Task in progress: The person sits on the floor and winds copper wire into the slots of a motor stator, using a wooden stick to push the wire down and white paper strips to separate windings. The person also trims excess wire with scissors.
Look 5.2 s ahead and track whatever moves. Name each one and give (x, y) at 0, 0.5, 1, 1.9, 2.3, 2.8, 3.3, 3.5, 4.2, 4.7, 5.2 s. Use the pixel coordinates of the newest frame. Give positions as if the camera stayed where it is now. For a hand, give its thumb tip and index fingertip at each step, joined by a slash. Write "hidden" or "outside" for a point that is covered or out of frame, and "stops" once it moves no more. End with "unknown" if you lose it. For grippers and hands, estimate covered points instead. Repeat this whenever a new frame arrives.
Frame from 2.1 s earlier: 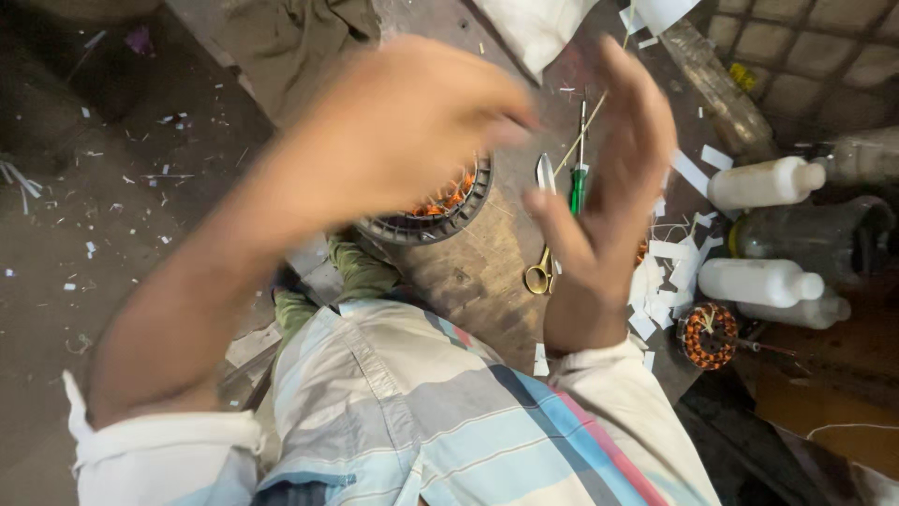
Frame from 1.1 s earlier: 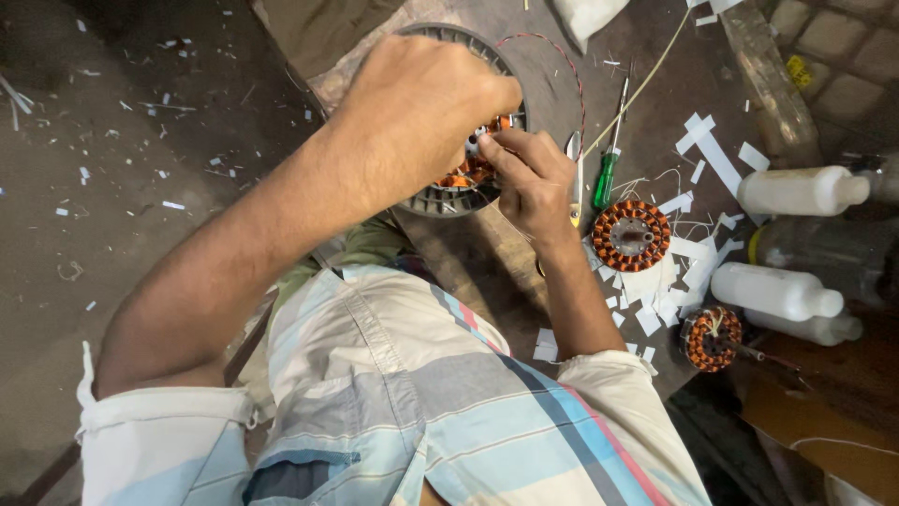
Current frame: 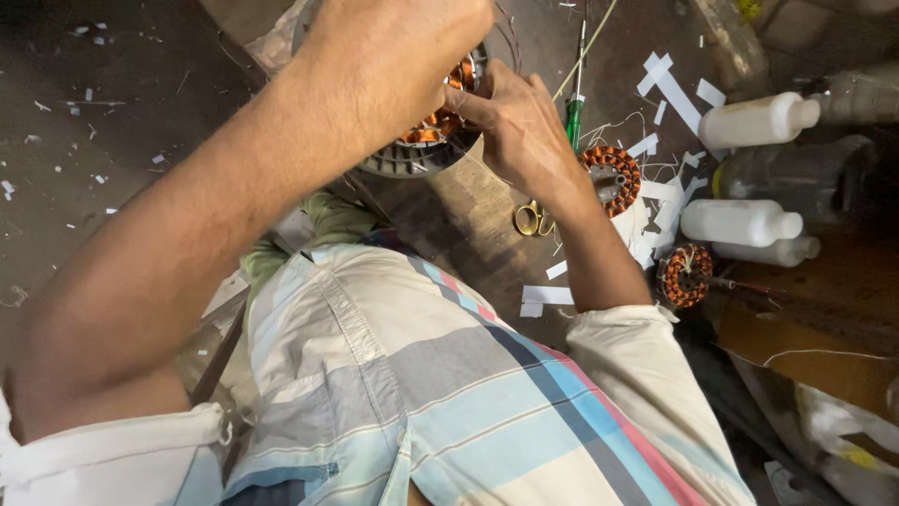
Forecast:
brass-handled scissors: (535, 208) (535, 208) (535, 208) (564, 173) (559, 165) (256, 293) (174, 300) (188, 287) (121, 248) (107, 231) (162, 232)
red and black twisted wire piece: (510, 31) (353, 112) (206, 189) (298, 183) (257, 185) (225, 225) (224, 232) (223, 228) (263, 252) stops
right hand: (486, 117)/(430, 88) (493, 121)/(495, 69) (285, 275)/(251, 222) (534, 222)/(545, 194) (572, 199)/(561, 198) (382, 272)/(385, 262) (336, 262)/(336, 260) (327, 266)/(338, 261) (280, 253)/(277, 216) (272, 252)/(274, 219) (288, 231)/(297, 202)

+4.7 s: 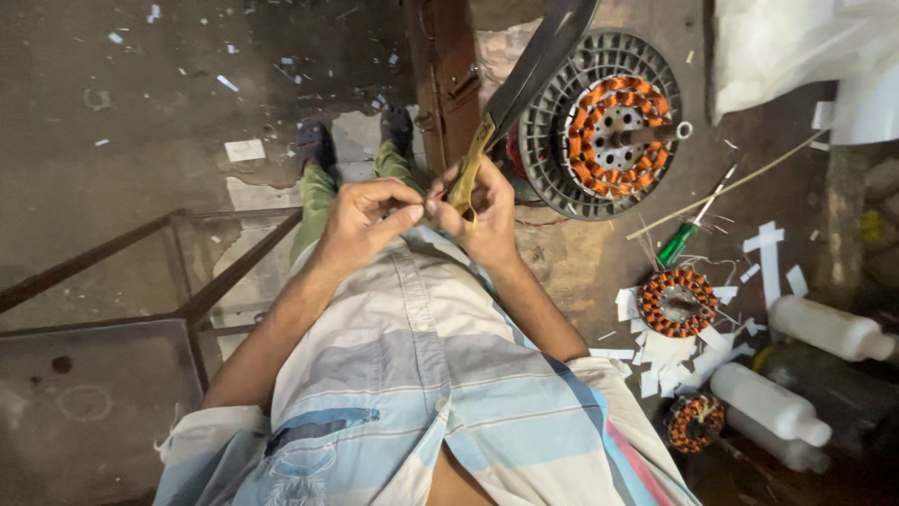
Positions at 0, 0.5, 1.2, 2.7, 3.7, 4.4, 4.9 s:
brass-handled scissors: (487, 126) (510, 149) (476, 148) (492, 139) (425, 231) (434, 206) (430, 200)
red and black twisted wire piece: (426, 204) (419, 203) (286, 161) (430, 212) (359, 180) (358, 188) (352, 159)
left hand: (418, 214)/(421, 211) (393, 214)/(381, 210) (366, 196)/(366, 190) (426, 218)/(429, 217) (392, 178)/(397, 178) (392, 179)/(397, 178) (385, 172)/(390, 164)
right hand: (431, 206)/(448, 182) (452, 197)/(476, 180) (442, 218)/(464, 198) (449, 213)/(470, 193) (436, 286)/(458, 253) (432, 251)/(465, 229) (434, 258)/(458, 237)

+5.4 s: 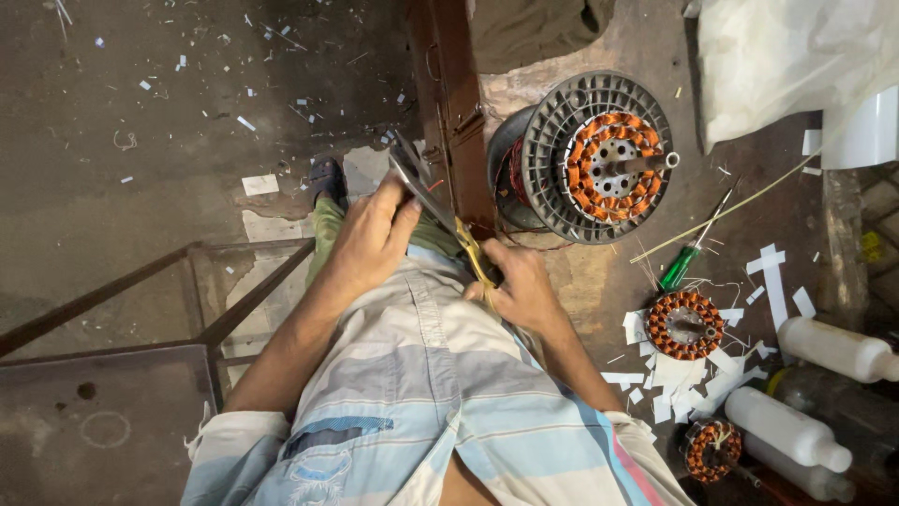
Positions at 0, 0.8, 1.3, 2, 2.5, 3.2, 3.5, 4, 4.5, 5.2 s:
brass-handled scissors: (458, 228) (451, 232) (449, 219) (449, 147) (419, 211) (464, 219) (459, 223) (457, 223) (460, 215) (467, 220)
red and black twisted wire piece: (421, 193) (422, 206) (397, 205) (413, 186) (383, 181) (411, 258) (408, 245) (415, 246) (428, 250) (404, 196)
left hand: (416, 200)/(415, 185) (416, 212)/(427, 205) (410, 206)/(419, 203) (446, 287)/(464, 270) (383, 158)/(396, 161) (424, 199)/(427, 220) (413, 182)/(418, 175) (413, 198)/(419, 185) (417, 196)/(417, 203) (413, 203)/(416, 197)
right hand: (458, 295)/(486, 262) (445, 280)/(476, 262) (446, 265)/(475, 253) (432, 215)/(435, 213) (431, 263)/(434, 255) (474, 280)/(477, 260) (463, 281)/(472, 265) (450, 286)/(478, 260) (453, 258)/(482, 232) (473, 286)/(491, 252)

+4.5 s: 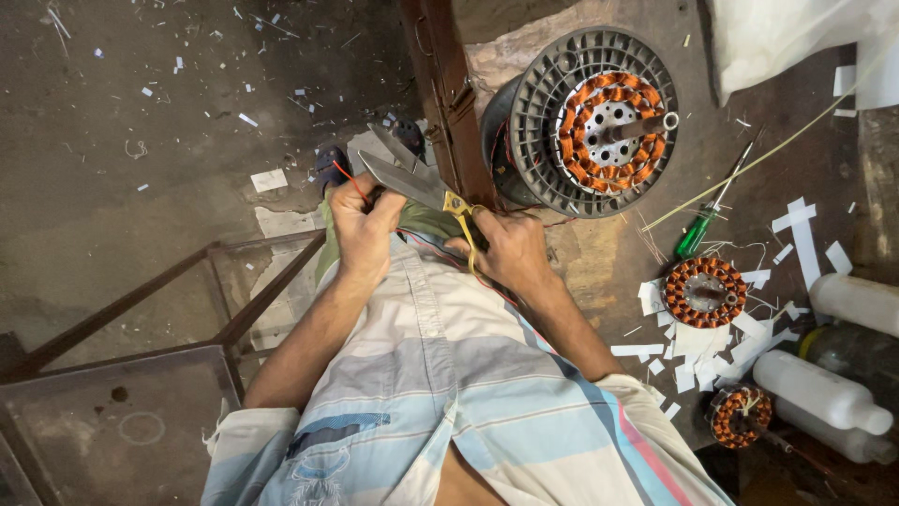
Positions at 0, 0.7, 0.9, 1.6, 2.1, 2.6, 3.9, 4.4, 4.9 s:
brass-handled scissors: (449, 201) (458, 206) (446, 206) (442, 207) (440, 202) (697, 231) (619, 225) stops
red and black twisted wire piece: (419, 240) (392, 185) (393, 184) (404, 182) (399, 179) (424, 171) (468, 224) (454, 230) (369, 250)
left hand: (404, 185)/(403, 192) (402, 192)/(404, 186) (410, 195)/(391, 193) (401, 187)/(408, 186) (398, 188)/(402, 183) (401, 181)/(409, 187) (454, 233)/(455, 227) (443, 230)/(438, 229) (292, 242)/(284, 245)
right hand: (448, 246)/(476, 216) (469, 273)/(488, 236) (454, 270)/(475, 241) (445, 265)/(472, 239) (449, 263)/(471, 235) (679, 229)/(664, 234) (469, 231)/(474, 227) (448, 242)/(480, 164) (424, 260)/(421, 257)

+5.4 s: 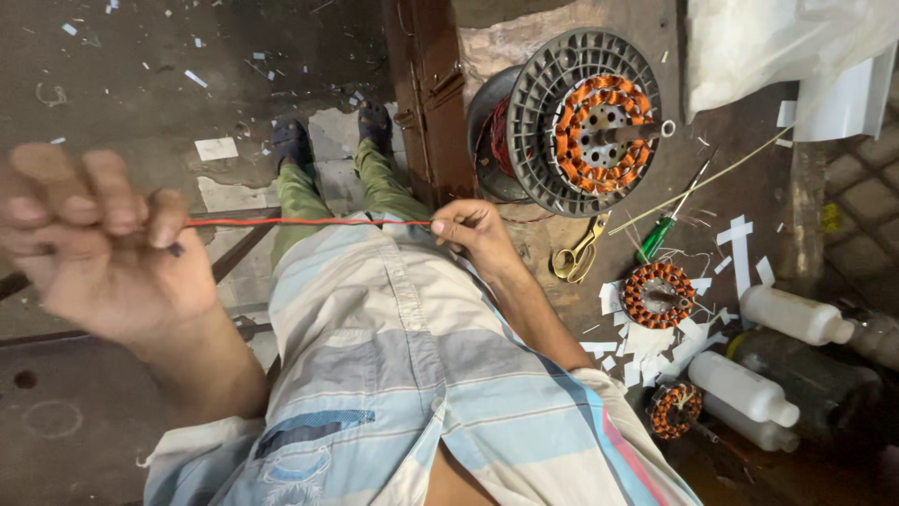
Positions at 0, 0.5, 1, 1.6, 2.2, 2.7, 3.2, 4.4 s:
red and black twisted wire piece: (309, 222) (427, 206) (424, 206) (430, 210) (438, 216) (443, 219) (433, 207) (440, 241)
left hand: (80, 207)/(62, 212) (421, 204)/(416, 205) (411, 200)/(407, 199) (414, 210)/(414, 205) (423, 216)/(422, 211) (426, 219)/(424, 215) (421, 211)/(422, 213) (433, 242)/(419, 248)
right hand: (434, 223)/(435, 225) (427, 223)/(429, 223) (433, 222)/(424, 221) (430, 226)/(433, 225) (433, 225)/(434, 218) (430, 231)/(438, 230) (437, 218)/(441, 221) (456, 256)/(454, 238)

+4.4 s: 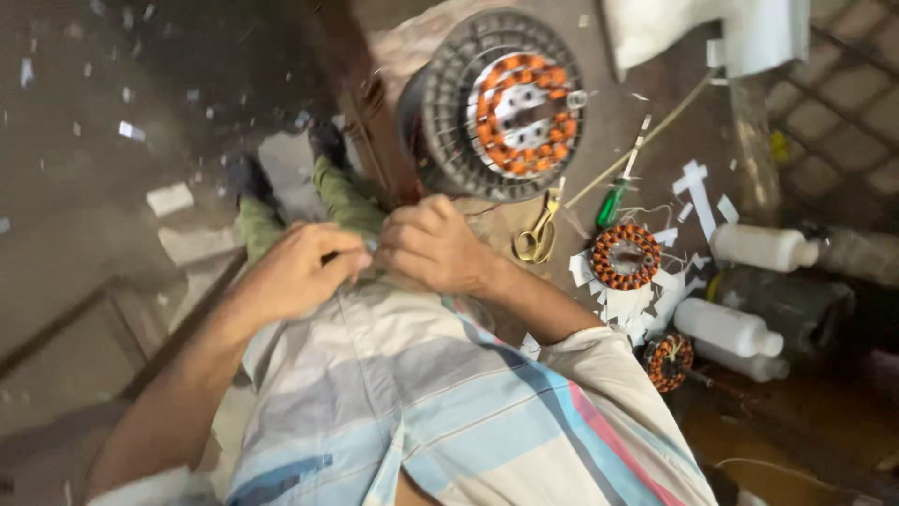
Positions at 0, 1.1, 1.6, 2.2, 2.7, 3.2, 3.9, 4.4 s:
red and black twisted wire piece: (372, 253) (387, 247) (382, 246) (318, 206) (325, 176) (326, 160) (312, 185) (316, 201)
left hand: (366, 256)/(355, 264) (380, 251)/(384, 251) (371, 255)/(371, 241) (300, 205)/(304, 199) (315, 174)/(313, 167) (318, 157)/(314, 158) (307, 189)/(309, 190) (309, 199)/(309, 214)
right hand: (392, 265)/(384, 249) (402, 263)/(404, 254) (397, 258)/(398, 252) (371, 247)/(361, 185) (553, 79)/(558, 51) (531, 97)/(535, 77) (536, 98)/(541, 74) (552, 117)/(546, 102)

